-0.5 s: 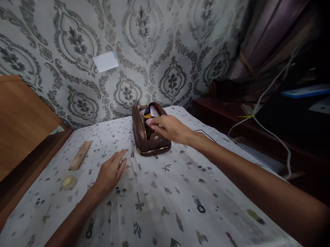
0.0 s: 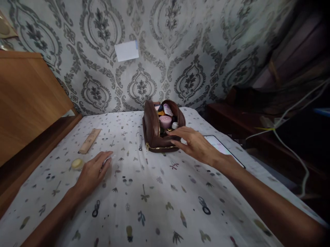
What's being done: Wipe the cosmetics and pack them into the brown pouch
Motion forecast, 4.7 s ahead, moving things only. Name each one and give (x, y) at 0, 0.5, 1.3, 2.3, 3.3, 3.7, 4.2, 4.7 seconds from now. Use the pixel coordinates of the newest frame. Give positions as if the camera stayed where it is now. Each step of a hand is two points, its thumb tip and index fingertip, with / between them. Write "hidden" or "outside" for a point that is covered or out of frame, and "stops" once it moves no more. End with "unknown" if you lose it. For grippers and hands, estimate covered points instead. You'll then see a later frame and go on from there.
small yellow-lidded jar: (77, 165) (77, 165) (107, 174) (140, 167) (142, 164) (141, 168) (139, 172) (143, 164)
white wipe: (107, 161) (61, 152) (107, 165) (131, 167) (137, 162) (142, 168) (132, 176) (137, 175)
left hand: (110, 160)/(113, 154) (63, 147)/(71, 145) (106, 159)/(107, 158) (139, 157)/(137, 164) (137, 159)/(145, 160) (144, 171)/(146, 158) (137, 158)/(141, 165) (138, 162)/(145, 153)
right hand: (172, 140)/(166, 136) (168, 137)/(166, 130) (130, 179)/(125, 174) (136, 174)/(135, 157) (136, 172)/(137, 163) (143, 172)/(142, 168) (137, 178)/(137, 168) (136, 171)/(139, 162)

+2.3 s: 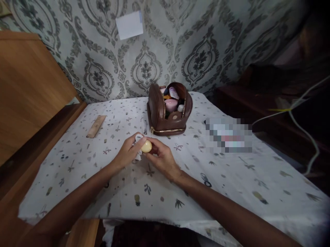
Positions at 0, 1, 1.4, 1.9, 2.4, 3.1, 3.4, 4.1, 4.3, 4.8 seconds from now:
white wipe: (139, 145) (144, 142) (148, 148) (139, 154) (144, 153) (152, 145) (146, 152) (142, 151) (151, 152) (142, 153)
left hand: (145, 136)/(144, 144) (143, 138)/(151, 141) (150, 150)/(152, 139) (144, 139)/(147, 145) (145, 141)/(151, 135) (151, 149)/(156, 137) (144, 145)/(149, 146) (143, 142)/(140, 151) (147, 147)/(150, 149) (143, 144)/(145, 141)
right hand: (143, 153)/(142, 138) (143, 150)/(143, 144) (150, 152)/(149, 148) (144, 156)/(144, 147) (143, 149)/(146, 143) (145, 152)/(148, 146) (143, 158)/(144, 148) (140, 159)/(144, 151) (143, 158)/(146, 149) (144, 150)/(147, 148)

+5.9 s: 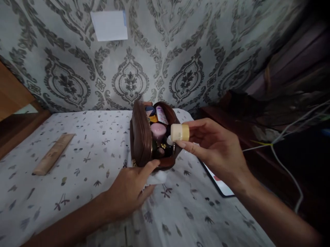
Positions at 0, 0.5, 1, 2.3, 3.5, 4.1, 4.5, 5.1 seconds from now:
small yellow-lidded jar: (180, 133) (165, 135) (161, 137) (162, 107) (159, 113) (154, 114) stops
white wipe: (157, 178) (160, 177) hidden hidden (158, 186) (158, 187) (158, 186) (150, 107)
pink and white sachet: (161, 115) (161, 115) (161, 115) hidden hidden hidden (161, 109) (156, 95)
left hand: (155, 181)/(160, 162) (154, 177)/(161, 163) (154, 181)/(163, 156) (147, 184)/(161, 159) (147, 187)/(159, 162) (146, 190)/(159, 163) (147, 190)/(159, 164) (153, 112)/(153, 95)
right hand: (176, 142)/(182, 129) (164, 142)/(161, 136) (158, 146)/(157, 139) (160, 111)/(160, 108) (159, 112)/(160, 109) (159, 119)/(160, 110) (162, 107)/(165, 107) (156, 95)/(153, 99)

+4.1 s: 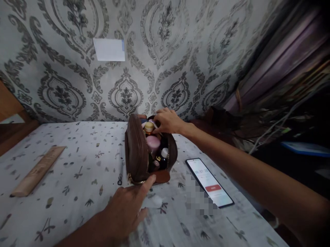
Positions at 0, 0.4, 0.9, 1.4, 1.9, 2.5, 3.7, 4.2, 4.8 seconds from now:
white wipe: (154, 202) (154, 201) (146, 122) (139, 128) (136, 130) (137, 129) (151, 139) (159, 139) (162, 133)
pink and white sachet: hidden (155, 122) (151, 111) (144, 122) (139, 124) (139, 124) (154, 128) (159, 136) (158, 133)
left hand: (141, 206)/(154, 177) (143, 207)/(155, 177) (148, 127)/(149, 111) (143, 126)/(147, 123) (145, 127)/(148, 125) (148, 127)/(149, 125) (146, 128)/(159, 125) (155, 129)/(157, 131) (158, 131)/(156, 129)
right hand: (153, 132)/(154, 123) (156, 121)/(158, 121) (152, 112)/(149, 115) (149, 126)/(148, 124) unknown

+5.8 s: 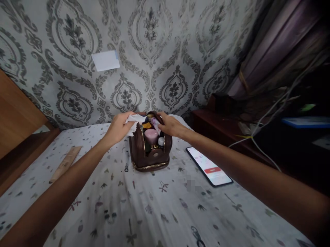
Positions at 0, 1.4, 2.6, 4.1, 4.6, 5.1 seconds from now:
white wipe: (134, 121) (103, 210) (116, 208) (113, 197) (69, 178) (98, 186)
beige cosmetic tube: (65, 164) (96, 196) (106, 199) (119, 207) (105, 204) (116, 198)
left hand: (133, 120)/(137, 121) (105, 205)/(107, 188) (119, 200)/(121, 196) (120, 180)/(115, 189) (69, 170)/(65, 177) (97, 171)/(93, 178)
right hand: (156, 124)/(155, 115) (103, 209)/(104, 190) (119, 218)/(125, 208) (128, 213)/(125, 208) (123, 218)/(123, 211) (135, 207)/(126, 198)

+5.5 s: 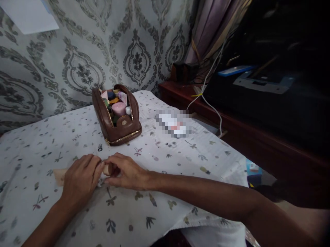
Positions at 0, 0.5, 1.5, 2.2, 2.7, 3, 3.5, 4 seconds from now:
white wipe: (101, 178) (88, 183) (79, 185) (35, 174) (76, 192) (49, 179) (36, 181) (24, 170)
beige cosmetic tube: (82, 173) (80, 176) (90, 182) (72, 184) (79, 197) (67, 199) (57, 205) (51, 203)
left hand: (100, 163)/(99, 169) (88, 165)/(87, 175) (75, 169)/(76, 173) (16, 165)/(17, 182) (70, 172)/(74, 177) (33, 165)/(36, 165) (14, 167)/(31, 180) (2, 173)/(24, 166)
right hand: (104, 183)/(101, 168) (104, 180)/(100, 176) (106, 185)/(99, 182) (87, 186)/(87, 182) (69, 194)/(82, 193) (67, 201)/(74, 197) (59, 214)/(72, 211) (61, 210)/(67, 204)

